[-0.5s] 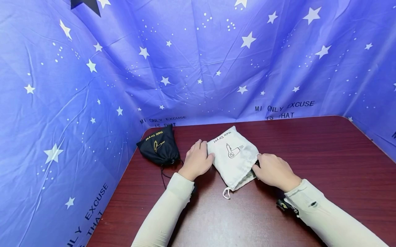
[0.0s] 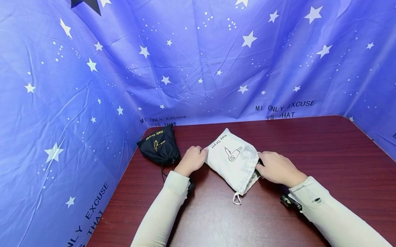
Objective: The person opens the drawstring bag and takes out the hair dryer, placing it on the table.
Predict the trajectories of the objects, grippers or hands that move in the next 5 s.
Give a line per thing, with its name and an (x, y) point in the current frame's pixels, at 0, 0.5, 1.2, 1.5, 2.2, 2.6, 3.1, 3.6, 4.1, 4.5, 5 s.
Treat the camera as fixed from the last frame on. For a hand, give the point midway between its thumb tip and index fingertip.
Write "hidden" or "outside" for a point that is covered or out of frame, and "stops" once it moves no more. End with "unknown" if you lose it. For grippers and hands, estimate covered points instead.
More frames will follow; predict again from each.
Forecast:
right hand: (263, 164) (261, 164) (256, 159) (259, 157) (259, 155) (261, 157) stops

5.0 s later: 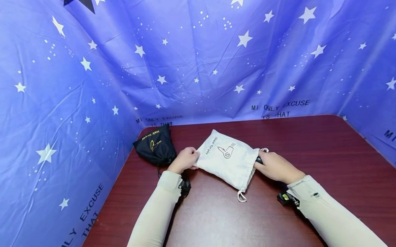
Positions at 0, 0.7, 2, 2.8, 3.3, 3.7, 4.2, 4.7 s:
right hand: (257, 159) (257, 157) (262, 158) (264, 159) (268, 161) (270, 162) (272, 163) (274, 164)

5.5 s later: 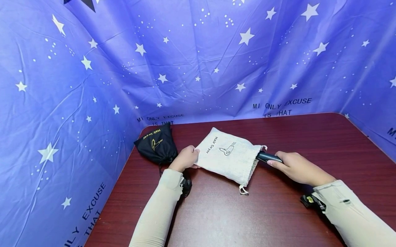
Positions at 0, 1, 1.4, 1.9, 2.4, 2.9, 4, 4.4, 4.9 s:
right hand: (278, 164) (282, 165) (283, 165) (286, 166) (288, 167) (290, 167) (293, 168) (292, 168) (289, 168)

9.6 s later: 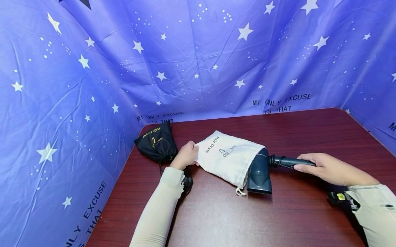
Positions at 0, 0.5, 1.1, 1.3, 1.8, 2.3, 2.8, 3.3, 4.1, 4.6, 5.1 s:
dark teal hair dryer: (272, 163) (274, 161) (278, 158) (279, 157) (283, 153) (289, 148) (295, 142) (306, 135) (322, 129) (331, 126) (336, 124)
right hand: (301, 167) (303, 166) (308, 163) (309, 163) (313, 161) (318, 157) (325, 153) (338, 150) (353, 146) (357, 144) (361, 142)

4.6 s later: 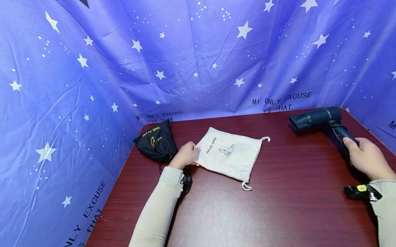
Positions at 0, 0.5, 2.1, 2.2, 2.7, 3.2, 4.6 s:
dark teal hair dryer: (330, 124) (335, 123) hidden (340, 120) stops
left hand: (203, 150) (203, 150) (204, 151) (204, 151) (206, 152) (209, 153) (250, 188)

